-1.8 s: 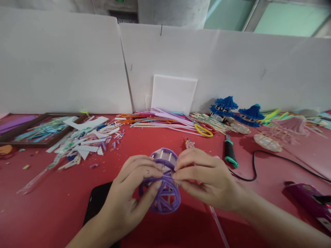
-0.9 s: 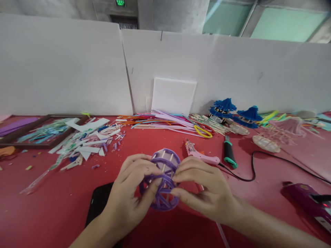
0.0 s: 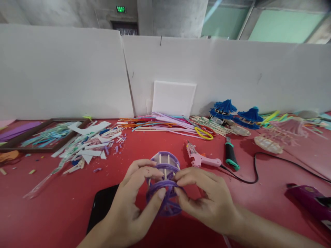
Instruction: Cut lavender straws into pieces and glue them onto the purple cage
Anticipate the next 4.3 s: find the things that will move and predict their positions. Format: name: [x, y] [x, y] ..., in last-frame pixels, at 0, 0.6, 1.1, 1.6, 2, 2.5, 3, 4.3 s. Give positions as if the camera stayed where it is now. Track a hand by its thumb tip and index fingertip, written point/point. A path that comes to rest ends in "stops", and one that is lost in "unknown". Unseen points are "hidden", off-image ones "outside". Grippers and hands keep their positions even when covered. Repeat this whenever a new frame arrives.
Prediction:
purple cylindrical cage: [164, 184] [164, 185] [168, 188] [163, 185] [156, 182] [157, 179] [158, 184] [158, 184]
left hand: [157, 187]/[161, 179] [161, 189]/[163, 184] [183, 222]/[156, 164] [167, 186]/[147, 163] [159, 190]/[150, 154] [147, 181]/[149, 155] [157, 200]/[158, 182] [150, 191]/[156, 188]
right hand: [180, 186]/[178, 190] [179, 190]/[175, 196] [182, 173]/[184, 177] [174, 162]/[177, 168] [185, 177]/[175, 175] [180, 164]/[172, 162] [172, 185]/[164, 184] [171, 179]/[169, 184]

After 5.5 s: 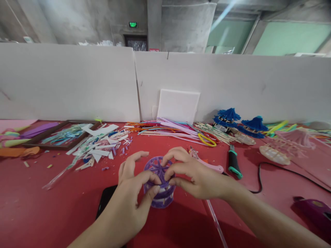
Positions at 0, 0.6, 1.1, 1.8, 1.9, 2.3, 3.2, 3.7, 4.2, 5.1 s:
purple cylindrical cage: [160, 182] [159, 182] [163, 185] [164, 187] [164, 187] [164, 186] [164, 186] [164, 186] [164, 187] [168, 191]
left hand: [151, 184]/[156, 184] [149, 184]/[157, 186] [148, 185]/[158, 188] [150, 189]/[159, 194] [151, 190]/[160, 194] [150, 190]/[158, 194] [152, 191]/[160, 192] [152, 190]/[159, 191] [151, 190]/[160, 192] [155, 194]/[163, 197]
right hand: [170, 181]/[166, 185] [169, 183]/[166, 185] [169, 161]/[168, 159] [164, 154]/[160, 159] [166, 153]/[163, 158] [187, 143]/[190, 154] [191, 174]/[194, 181] [184, 176]/[188, 184] [191, 177]/[192, 187] [181, 197]/[174, 200]

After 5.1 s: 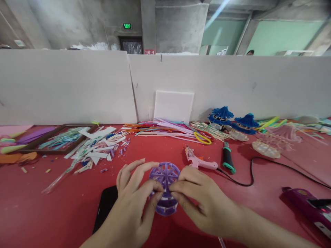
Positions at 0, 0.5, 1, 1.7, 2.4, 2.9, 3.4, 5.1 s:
left hand: [152, 192]/[160, 194] [155, 189]/[162, 192] [153, 184]/[161, 191] [165, 179]/[168, 167] [153, 138]/[151, 139] [157, 138]/[154, 138] [179, 159]/[172, 142] [158, 145]/[167, 141]
right hand: [176, 193]/[169, 196] [175, 190]/[169, 197] [175, 189]/[169, 193] [174, 165]/[174, 164] [193, 120]/[164, 131] [200, 115]/[180, 130] [200, 117]/[176, 132] [174, 141]/[170, 138]

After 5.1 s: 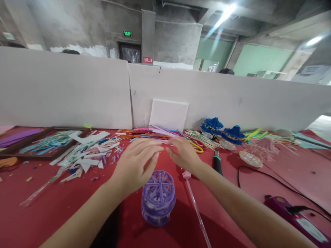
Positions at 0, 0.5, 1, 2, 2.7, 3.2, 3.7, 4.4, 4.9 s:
purple cylindrical cage: [158, 198] [158, 198] [158, 198] [158, 198] [158, 198] [158, 198] [158, 198] [158, 198] [152, 186]
left hand: [155, 155]/[164, 151] [154, 128]/[160, 126] [150, 138]/[154, 126] [139, 146]/[139, 147] [146, 148]/[145, 151] [138, 149]/[137, 148] unknown

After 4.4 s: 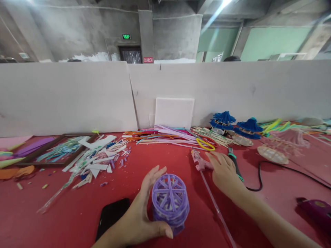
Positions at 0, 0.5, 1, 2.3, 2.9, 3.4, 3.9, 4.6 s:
purple cylindrical cage: [170, 203] [161, 190] [163, 190] [162, 186] stops
left hand: [171, 239]/[158, 171] [166, 201]/[151, 167] [157, 201]/[161, 188] unknown
right hand: [217, 168]/[204, 156] [177, 198]/[172, 192] [170, 194]/[167, 191] [172, 187]/[163, 190] [173, 185]/[163, 185] [173, 187]/[170, 192] [169, 189]/[164, 188] [176, 183]/[171, 180]

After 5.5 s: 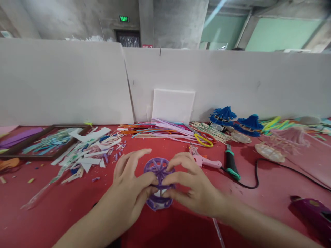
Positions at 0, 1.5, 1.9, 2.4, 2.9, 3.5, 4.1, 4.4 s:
left hand: [145, 183]/[155, 186] [155, 186]/[164, 185] [153, 187]/[163, 186] [151, 191]/[163, 188] [152, 191]/[160, 193] [149, 190]/[158, 185] [149, 184]/[155, 185] [148, 185]/[156, 186]
right hand: [165, 191]/[163, 186] [172, 185]/[169, 188] [172, 187]/[168, 191] [171, 190]/[168, 194] [169, 194]/[167, 197] [165, 191]/[165, 187] [168, 182]/[163, 187] [166, 185]/[163, 189]

